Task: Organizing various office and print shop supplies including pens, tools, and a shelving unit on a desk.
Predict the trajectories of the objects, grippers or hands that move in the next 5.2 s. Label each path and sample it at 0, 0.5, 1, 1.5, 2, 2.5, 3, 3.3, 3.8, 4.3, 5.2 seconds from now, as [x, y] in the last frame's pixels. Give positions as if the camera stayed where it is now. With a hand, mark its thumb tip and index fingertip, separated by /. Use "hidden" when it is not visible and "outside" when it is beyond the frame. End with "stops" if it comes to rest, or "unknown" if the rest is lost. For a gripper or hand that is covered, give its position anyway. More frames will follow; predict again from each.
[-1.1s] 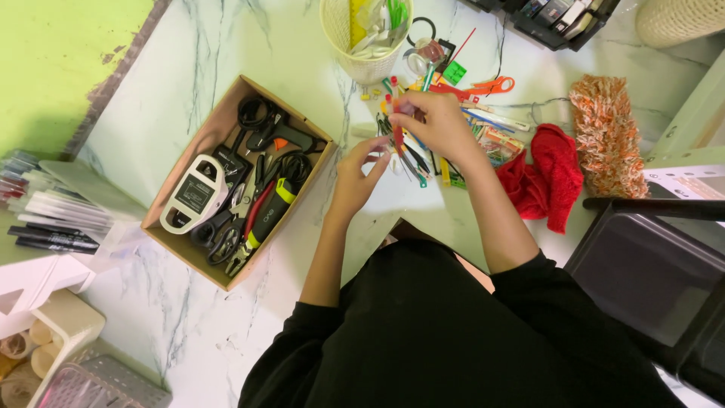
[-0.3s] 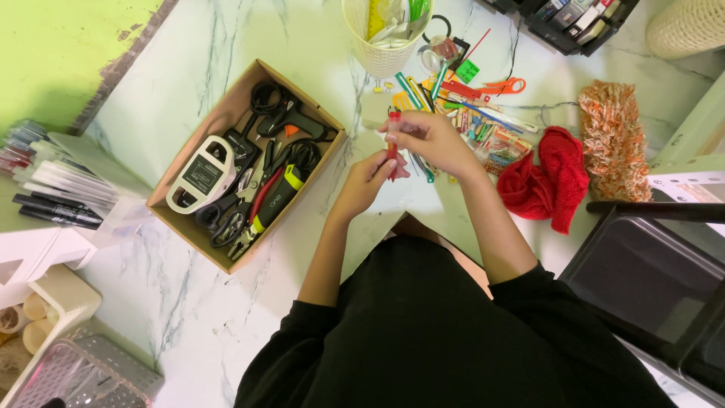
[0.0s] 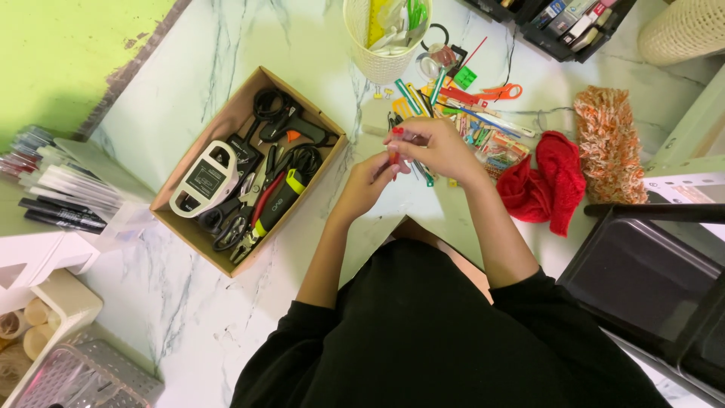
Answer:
red pen: [394, 152] [349, 153] [149, 218] outside outside outside hidden hidden hidden hidden hidden
cardboard box of tools: [249, 171] [249, 171] [249, 171] [249, 171] [249, 171] [249, 171] [249, 171] [249, 171] [249, 171] [236, 174] [167, 307]
left hand: [397, 168]/[404, 167] [354, 172]/[355, 166] [176, 237]/[175, 229] [3, 264]/outside [30, 222]/[9, 209] [21, 222]/[12, 208] outside outside [184, 214]/[171, 196] [197, 260]/[162, 249] outside
right hand: [394, 145]/[390, 141] [346, 160]/[341, 153] [137, 231]/[133, 224] outside outside outside outside outside [212, 174]/[197, 164] [318, 137]/[305, 105] [255, 262]/[215, 234]

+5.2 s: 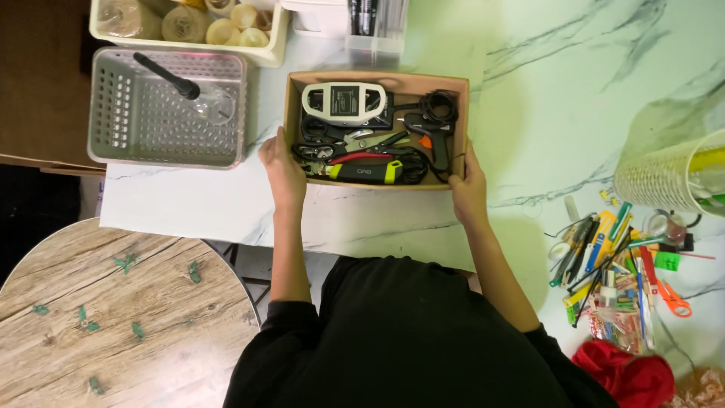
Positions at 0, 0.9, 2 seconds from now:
cardboard box of tools: [376, 130] [347, 105] [448, 189]
left hand: [286, 157]/[279, 127] [353, 132]/[362, 118] [626, 303]/[644, 303]
right hand: [451, 182]/[461, 136] [424, 157]/[445, 121] [643, 359]/[677, 354]

